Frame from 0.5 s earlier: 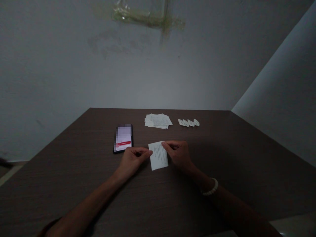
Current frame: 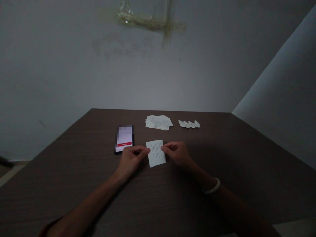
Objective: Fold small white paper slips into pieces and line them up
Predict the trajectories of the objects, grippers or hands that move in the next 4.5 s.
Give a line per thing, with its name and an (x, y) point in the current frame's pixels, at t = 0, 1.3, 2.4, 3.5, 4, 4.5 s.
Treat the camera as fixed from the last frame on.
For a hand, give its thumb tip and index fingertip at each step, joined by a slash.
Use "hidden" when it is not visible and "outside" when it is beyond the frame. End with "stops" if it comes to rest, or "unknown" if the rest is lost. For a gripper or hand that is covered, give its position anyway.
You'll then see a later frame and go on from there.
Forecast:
small white printed paper slip: (156, 153) (155, 145) (154, 152) (153, 164) stops
left hand: (151, 150)/(152, 152) (153, 151)/(149, 159) (147, 146)/(147, 148) (148, 158)/(147, 159) stops
right hand: (161, 149)/(160, 150) (162, 145)/(160, 147) (159, 153)/(159, 156) stops

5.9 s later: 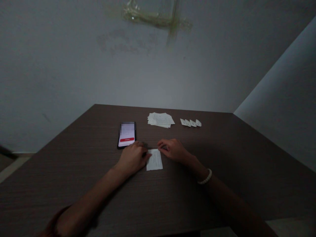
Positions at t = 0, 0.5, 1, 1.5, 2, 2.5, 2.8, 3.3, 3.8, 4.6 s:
left hand: (150, 154)/(146, 156) (150, 154)/(147, 155) (150, 155)/(147, 154) (150, 156)/(148, 154) (152, 161)/(150, 153) (153, 168)/(148, 153) (154, 160)/(148, 154) (153, 157)/(147, 156) (153, 168)/(148, 154) (150, 174)/(149, 148)
right hand: (160, 150)/(157, 146) (161, 153)/(158, 145) (162, 159)/(158, 147) (163, 164)/(158, 147) (163, 167)/(157, 147) (165, 167)/(159, 157) (160, 156)/(158, 156) (159, 164)/(158, 156) (161, 169)/(157, 155) (158, 164)/(158, 150)

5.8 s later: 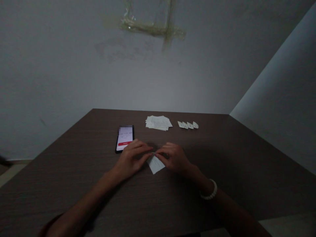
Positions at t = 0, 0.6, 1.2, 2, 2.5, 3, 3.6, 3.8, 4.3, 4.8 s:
small white printed paper slip: (156, 162) (157, 159) (155, 149) (156, 155) (155, 156) (156, 158) stops
left hand: (151, 154)/(154, 151) (151, 153)/(152, 155) (145, 147)/(146, 150) (149, 162)/(149, 164) (150, 166)/(152, 159) (150, 161)/(152, 164) (153, 163)/(156, 150) (153, 164)/(157, 152) (151, 162)/(154, 154) (155, 169)/(158, 153)
right hand: (157, 156)/(156, 157) (158, 155)/(157, 156) (170, 146)/(168, 145) (162, 162)/(163, 162) (165, 155)/(162, 155) (161, 158)/(160, 151) (161, 158)/(157, 151) (161, 158)/(157, 150) (161, 157)/(158, 150) (160, 158)/(159, 154)

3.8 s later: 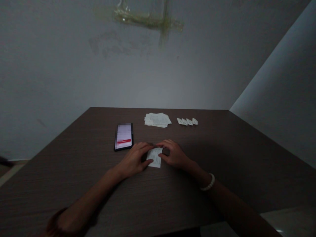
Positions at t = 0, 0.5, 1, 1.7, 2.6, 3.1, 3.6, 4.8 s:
left hand: (152, 161)/(155, 149) (150, 159)/(153, 151) (153, 166)/(156, 150) (152, 163)/(154, 157) (150, 159)/(154, 159) (150, 150)/(152, 152) (152, 152)/(153, 149) (153, 153)/(153, 155)
right hand: (160, 155)/(156, 147) (159, 154)/(157, 147) (158, 155)/(158, 151) (158, 153)/(158, 154) (161, 154)/(157, 156) (158, 152)/(158, 148) (158, 151)/(156, 147) (159, 151)/(155, 146)

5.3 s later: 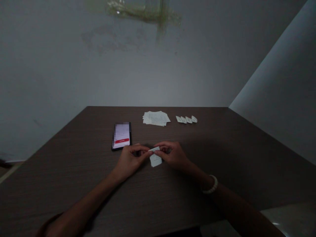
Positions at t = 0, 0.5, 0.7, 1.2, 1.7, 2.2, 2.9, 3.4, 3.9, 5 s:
small white printed paper slip: (156, 157) (156, 157) (157, 156) (156, 158) (157, 160) (155, 161) (156, 162) (155, 165) stops
left hand: (152, 152)/(152, 154) (151, 153)/(151, 153) (151, 152)/(151, 154) (152, 153)/(152, 155) (152, 154)/(154, 157) (152, 155)/(153, 158) (151, 155)/(152, 158) (150, 156)/(151, 160) (148, 157)/(150, 161) (150, 164)/(151, 163)
right hand: (155, 152)/(154, 149) (155, 152)/(154, 149) (155, 152)/(155, 149) (156, 153)/(155, 151) (155, 154)/(155, 154) (156, 154)/(156, 155) (157, 153)/(157, 155) (156, 156)/(156, 157) (156, 158)/(157, 158) (159, 168)/(158, 161)

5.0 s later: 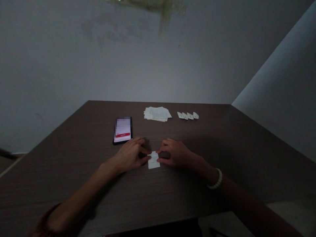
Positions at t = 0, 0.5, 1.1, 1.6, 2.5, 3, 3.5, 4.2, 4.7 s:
left hand: (150, 157)/(151, 156) (152, 166)/(151, 154) (150, 160)/(150, 156) (149, 160)/(145, 158) (150, 155)/(147, 159) (151, 152)/(147, 162) (149, 150)/(150, 156) (149, 152)/(148, 156) (151, 160)/(149, 154)
right hand: (159, 161)/(158, 154) (159, 166)/(157, 153) (159, 166)/(154, 154) (160, 165)/(155, 154) (157, 159)/(157, 153) (155, 151)/(157, 151) (155, 150)/(155, 151) (156, 154)/(158, 155) (157, 168)/(154, 150)

